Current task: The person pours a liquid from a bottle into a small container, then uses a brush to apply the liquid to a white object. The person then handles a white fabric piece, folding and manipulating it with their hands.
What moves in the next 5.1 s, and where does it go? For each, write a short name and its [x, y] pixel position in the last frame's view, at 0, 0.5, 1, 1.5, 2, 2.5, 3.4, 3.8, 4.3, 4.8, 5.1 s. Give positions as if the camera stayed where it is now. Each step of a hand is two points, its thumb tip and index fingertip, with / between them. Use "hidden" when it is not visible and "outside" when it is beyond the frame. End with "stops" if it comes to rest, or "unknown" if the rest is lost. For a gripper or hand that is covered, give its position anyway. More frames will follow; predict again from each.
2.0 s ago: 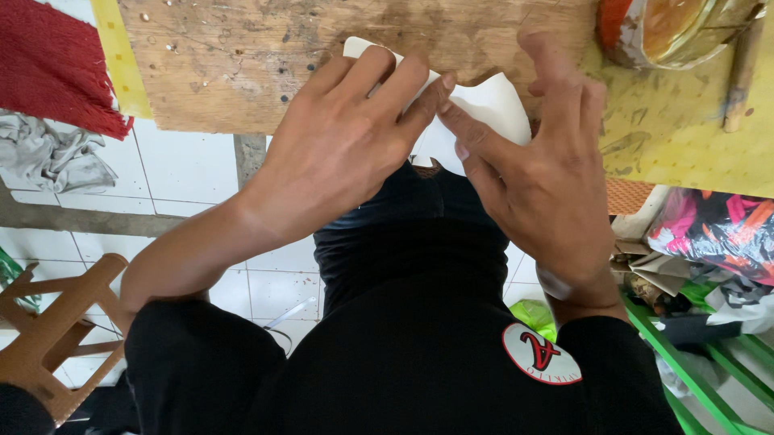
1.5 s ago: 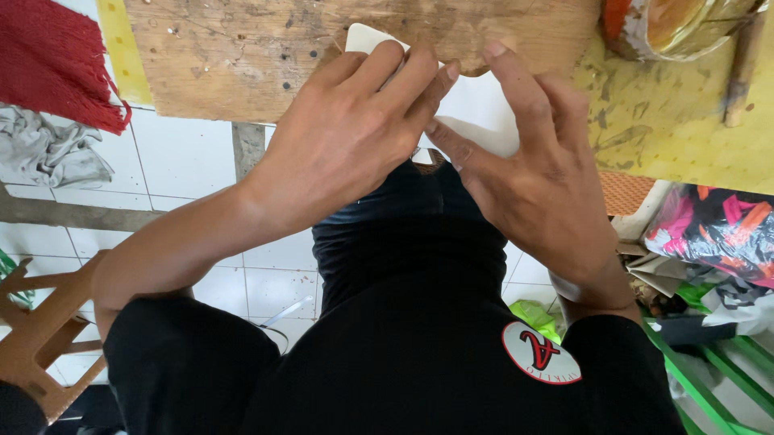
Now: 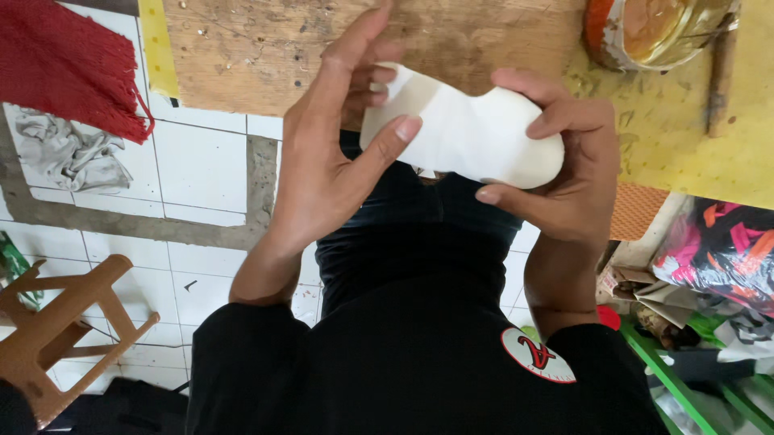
small white leather shoe piece: [460, 130] [476, 195] [418, 134] [438, 114] [439, 93] [432, 88] stops
wooden-handled glue brush: [723, 63] [723, 63] [723, 63] [725, 63] [737, 104] [626, 126] [630, 123] [627, 116] [630, 115] [596, 151] [570, 178]
left hand: [415, 119]/[381, 22] [451, 243]/[434, 171] [424, 152]/[390, 146] [427, 128]/[412, 102] [409, 95]/[430, 65] [396, 76]/[435, 57] [398, 78]/[438, 60] [398, 78]/[439, 61] [399, 78]/[440, 65] [396, 73]/[438, 62] [397, 74]/[437, 59]
right hand: [481, 194]/[540, 139] [561, 170]/[551, 129] [619, 161]/[599, 105] [717, 101]/[743, 76] [745, 192]/[765, 136] [646, 140]/[629, 125] [557, 111]/[578, 102] [553, 102]/[572, 98] [555, 100]/[580, 95] [534, 142]/[549, 136] [521, 167]/[529, 160]

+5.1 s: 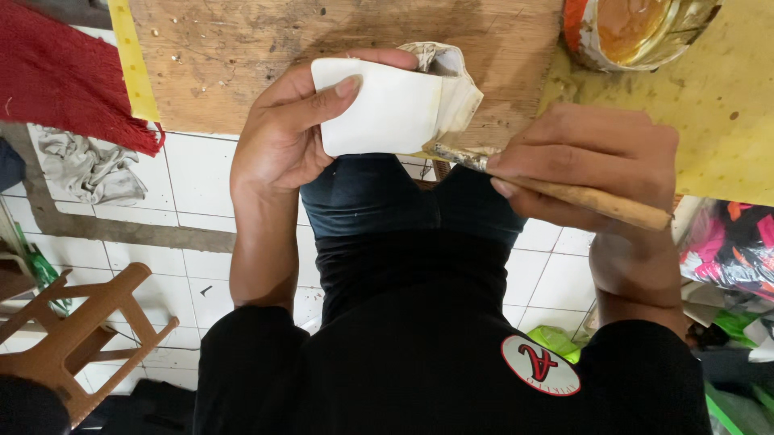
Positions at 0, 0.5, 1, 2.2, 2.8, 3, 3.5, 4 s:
small white leather shoe piece: [398, 103] [397, 102] [398, 103] [400, 109] [400, 110] [399, 110] [399, 107] [417, 116]
wooden-handled glue brush: [547, 186] [545, 190] [562, 181] [594, 141] [605, 125] [574, 168] [534, 210] [735, 48]
left hand: [358, 89]/[403, 71] [357, 88]/[402, 69] [359, 89]/[403, 70] [363, 95]/[410, 82] [363, 99]/[408, 85] [361, 95]/[407, 81] [361, 90]/[404, 75] [388, 100]/[426, 72]
right hand: [489, 179]/[497, 172] [488, 184]/[496, 184] [496, 172]/[505, 170] [520, 127]/[542, 120] [532, 122]/[550, 109] [504, 156]/[518, 148] [488, 209]/[492, 194] [723, 53]/[714, 65]

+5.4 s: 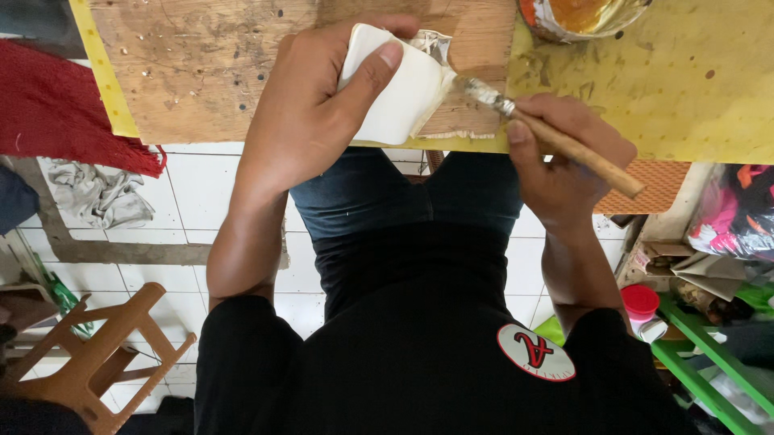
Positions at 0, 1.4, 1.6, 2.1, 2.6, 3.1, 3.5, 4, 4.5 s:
wooden-handled glue brush: [544, 133] [559, 129] [542, 135] [701, 38] [583, 149] [510, 161] [511, 156] [550, 141] [552, 122]
right hand: [516, 128]/[523, 114] [523, 122]/[527, 111] [514, 124]/[519, 109] [666, 15]/[642, 32] [555, 142]/[556, 130] [478, 159]/[479, 148] [477, 147]/[478, 141] [518, 125]/[521, 115] [517, 111]/[518, 101]

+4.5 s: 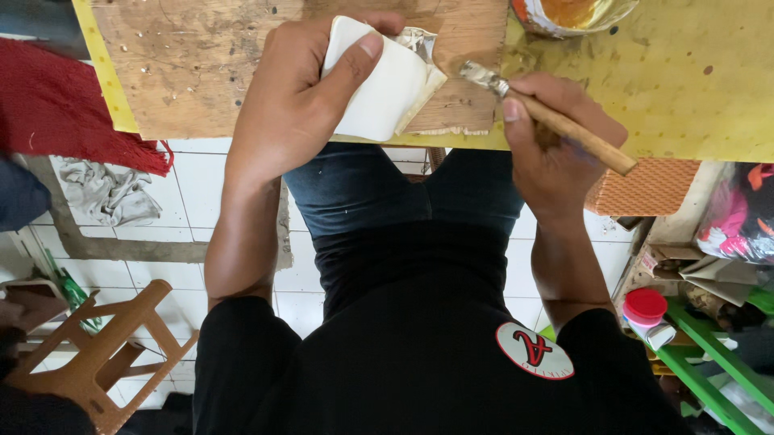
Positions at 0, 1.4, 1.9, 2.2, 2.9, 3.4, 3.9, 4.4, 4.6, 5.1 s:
small white leather shoe piece: [386, 80] [375, 80] [298, 140] [322, 37] [325, 39] [326, 57] [337, 46] [347, 31] [325, 0] outside
wooden-handled glue brush: [544, 116] [587, 107] outside outside outside outside outside outside outside outside
left hand: [375, 41]/[405, 40] [358, 46]/[391, 42] [243, 114]/[293, 78] [266, 1]/outside [299, 60]/outside [336, 106]/[305, 59] [356, 117]/[305, 75] [393, 92]/[315, 55] [362, 61]/[293, 25] outside
right hand: [510, 105]/[511, 94] [550, 94]/[555, 78] outside outside outside outside outside outside outside outside

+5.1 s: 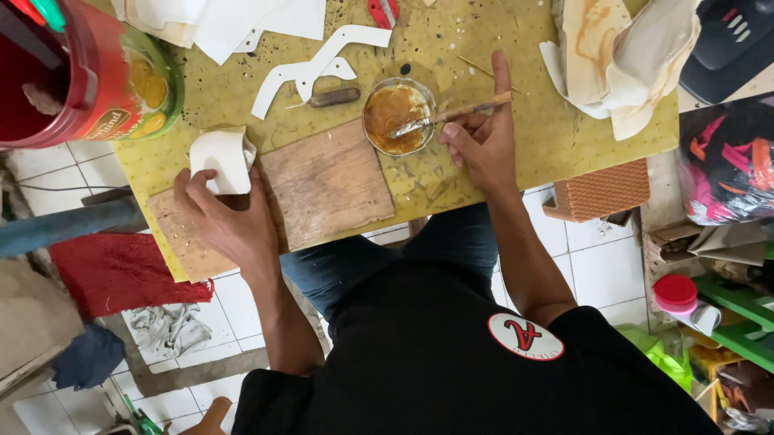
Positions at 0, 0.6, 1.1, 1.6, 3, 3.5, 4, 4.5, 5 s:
small white leather shoe piece: [223, 162] [222, 179] stops
white fabric shoe upper with eyelets: [623, 58] [621, 61] [689, 101] [398, 151] [318, 229] [320, 194] [328, 182] [321, 183] [306, 201]
left hand: [253, 175]/[215, 186] [251, 208]/[201, 194] [431, 229]/[424, 204] [468, 296]/[450, 240] [398, 287]/[372, 234] [392, 284]/[358, 239] [399, 275]/[378, 247] [399, 270]/[378, 242] [401, 277]/[372, 244]
right hand: [447, 129]/[501, 65] [636, 97]/[659, 74] [757, 198]/[754, 157] [555, 316]/[539, 271] [396, 239]/[388, 231] [408, 246]/[393, 245] [415, 264]/[393, 208] [402, 258]/[400, 240] [417, 268]/[442, 259]

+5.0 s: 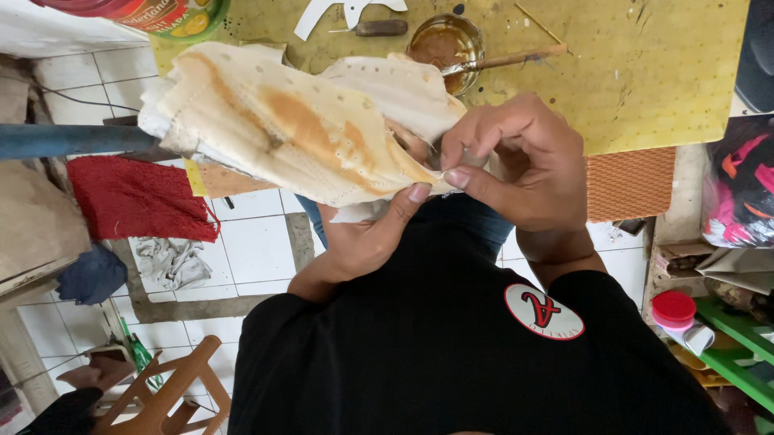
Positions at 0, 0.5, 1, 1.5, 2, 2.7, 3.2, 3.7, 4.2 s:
white fabric shoe upper with eyelets: [333, 130] [330, 154] [320, 167] [331, 167] [342, 141] [338, 123] [331, 128] [344, 155] [417, 119]
left hand: [426, 193]/[404, 152] [437, 210]/[429, 180] [434, 196]/[434, 166] [437, 192]/[438, 167] [430, 185]/[422, 166] [415, 163]/[397, 145] [415, 185]/[404, 147] [423, 187]/[422, 157] [452, 191]/[449, 171]
right hand: [450, 174]/[479, 161] [446, 184]/[480, 158] [433, 168]/[477, 98] [447, 168]/[447, 174] [450, 171]/[455, 172] [581, 183]/[564, 185] [415, 225]/[440, 180] [441, 163]/[438, 156] [490, 157]/[526, 136]

